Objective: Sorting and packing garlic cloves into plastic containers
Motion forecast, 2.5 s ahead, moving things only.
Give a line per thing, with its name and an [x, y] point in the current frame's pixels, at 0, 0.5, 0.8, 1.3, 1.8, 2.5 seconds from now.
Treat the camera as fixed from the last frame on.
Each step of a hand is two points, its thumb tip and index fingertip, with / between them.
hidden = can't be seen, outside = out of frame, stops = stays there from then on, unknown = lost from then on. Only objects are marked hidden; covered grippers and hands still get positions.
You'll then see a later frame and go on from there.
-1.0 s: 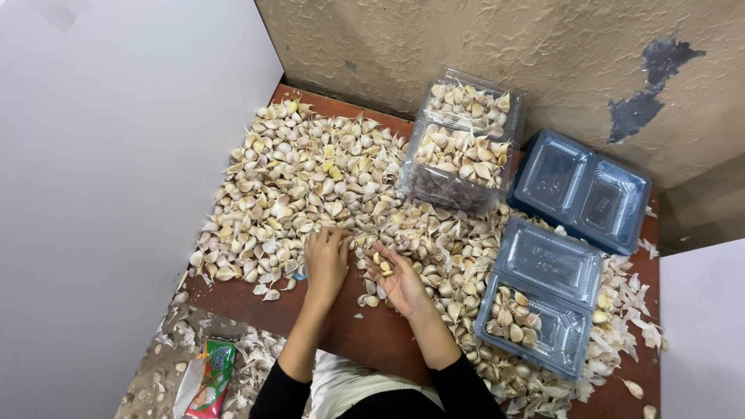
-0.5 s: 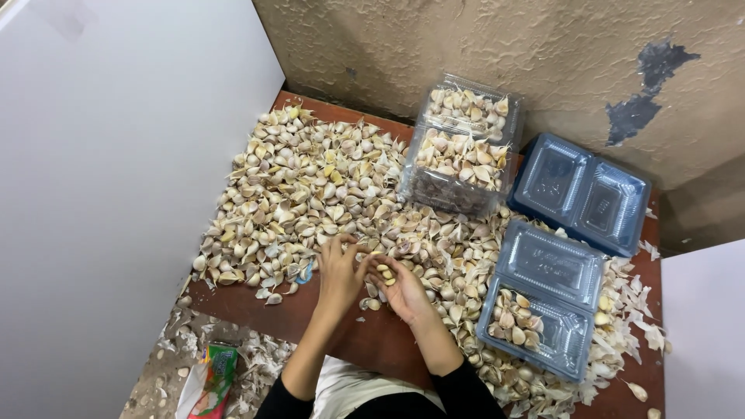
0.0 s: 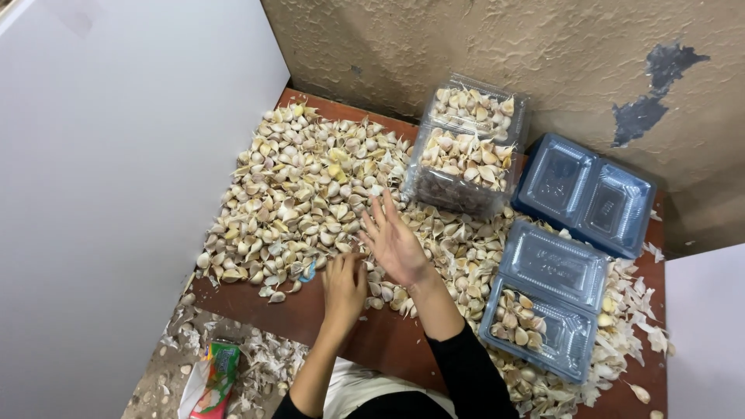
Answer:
bunch of garlic cloves: hidden [410, 300] [422, 294] [426, 291] [424, 294] [417, 294]
left hand: [365, 269]/[365, 260] [390, 290]/[387, 277] [403, 286]/[409, 276] [405, 281]/[414, 261] [398, 281]/[412, 268] [399, 277]/[398, 270]
right hand: [392, 201]/[384, 186] [424, 283]/[417, 266] [432, 312]/[430, 280] [443, 330]/[435, 316] [434, 324]/[440, 314] [434, 298]/[433, 292]

